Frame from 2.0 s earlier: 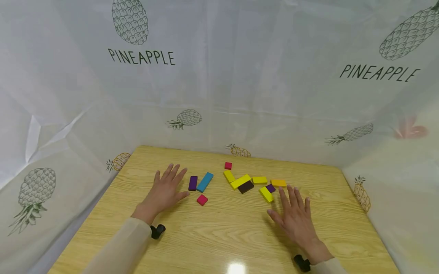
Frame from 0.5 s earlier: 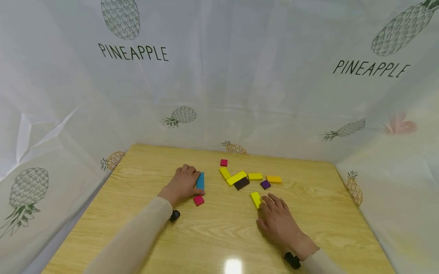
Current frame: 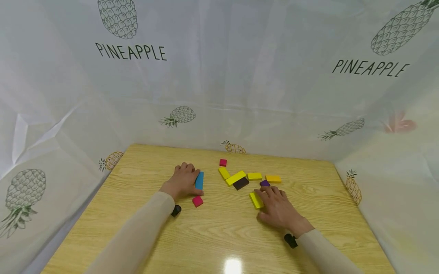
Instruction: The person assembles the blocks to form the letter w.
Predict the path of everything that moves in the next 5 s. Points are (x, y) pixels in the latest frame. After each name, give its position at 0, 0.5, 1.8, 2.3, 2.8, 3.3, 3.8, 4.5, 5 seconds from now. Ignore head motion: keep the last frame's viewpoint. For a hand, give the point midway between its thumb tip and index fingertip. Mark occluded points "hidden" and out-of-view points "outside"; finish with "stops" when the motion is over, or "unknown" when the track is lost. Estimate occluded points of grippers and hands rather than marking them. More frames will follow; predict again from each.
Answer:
long blue block: (199, 181) (199, 182) (212, 198) (218, 212) stops
left hand: (203, 184) (201, 185) (213, 202) (219, 217) stops

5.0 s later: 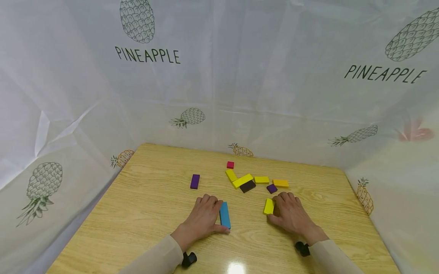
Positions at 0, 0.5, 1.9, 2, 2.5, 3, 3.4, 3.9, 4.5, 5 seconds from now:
yellow rectangular block: (269, 206) (268, 206) (229, 190) (227, 190) (221, 191) stops
right hand: (274, 211) (273, 211) (234, 192) (230, 193) (224, 193) stops

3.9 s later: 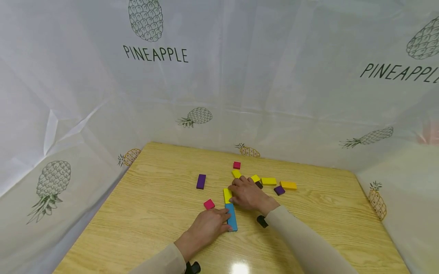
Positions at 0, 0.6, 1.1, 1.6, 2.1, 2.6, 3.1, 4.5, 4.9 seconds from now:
right hand: (230, 197) (231, 197) (230, 197) (230, 197) (230, 197) (230, 197) (233, 193) (230, 189) (215, 180)

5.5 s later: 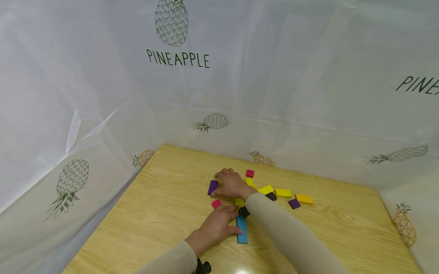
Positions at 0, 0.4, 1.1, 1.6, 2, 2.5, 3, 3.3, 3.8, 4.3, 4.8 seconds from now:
pink square block: (217, 204) (217, 204) (217, 204) (220, 202) (224, 199) (232, 194) (249, 201) (257, 213) (261, 235) (258, 248) (255, 251)
right hand: (213, 188) (214, 190) (216, 196) (221, 202) (224, 201) (232, 197) (251, 205) (259, 217) (264, 239) (261, 252) (258, 256)

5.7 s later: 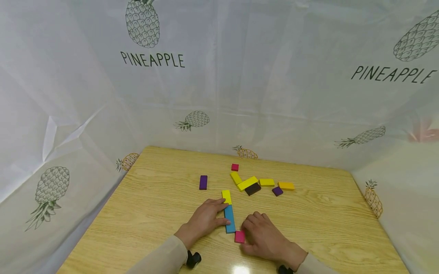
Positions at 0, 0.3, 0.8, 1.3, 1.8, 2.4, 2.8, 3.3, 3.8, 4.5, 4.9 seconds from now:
purple rectangular block: (203, 183) (203, 183) (203, 183) (203, 183) (202, 183) (204, 182) (209, 178) (219, 178) (232, 182) (247, 199) (252, 209)
right hand: (243, 242) (244, 227) (229, 192) (209, 181) (204, 184) (206, 183) (212, 180) (222, 180) (235, 186) (251, 202) (257, 212)

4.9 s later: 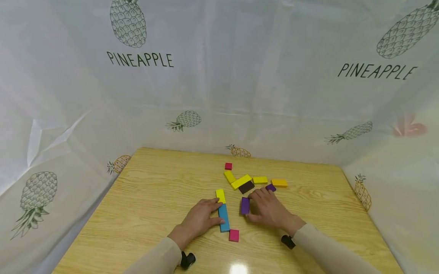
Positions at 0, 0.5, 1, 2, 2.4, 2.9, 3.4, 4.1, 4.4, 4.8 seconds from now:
purple rectangular block: (245, 206) (246, 213) (245, 220) stops
dark brown block: (246, 186) (246, 186) (246, 186) (246, 186) (246, 186) (246, 186) (246, 186) (245, 187) (246, 187) (247, 197)
right hand: (249, 209) (250, 217) (249, 224) (248, 228) (248, 227) (247, 222) (251, 199) (250, 192) (251, 192) (251, 199)

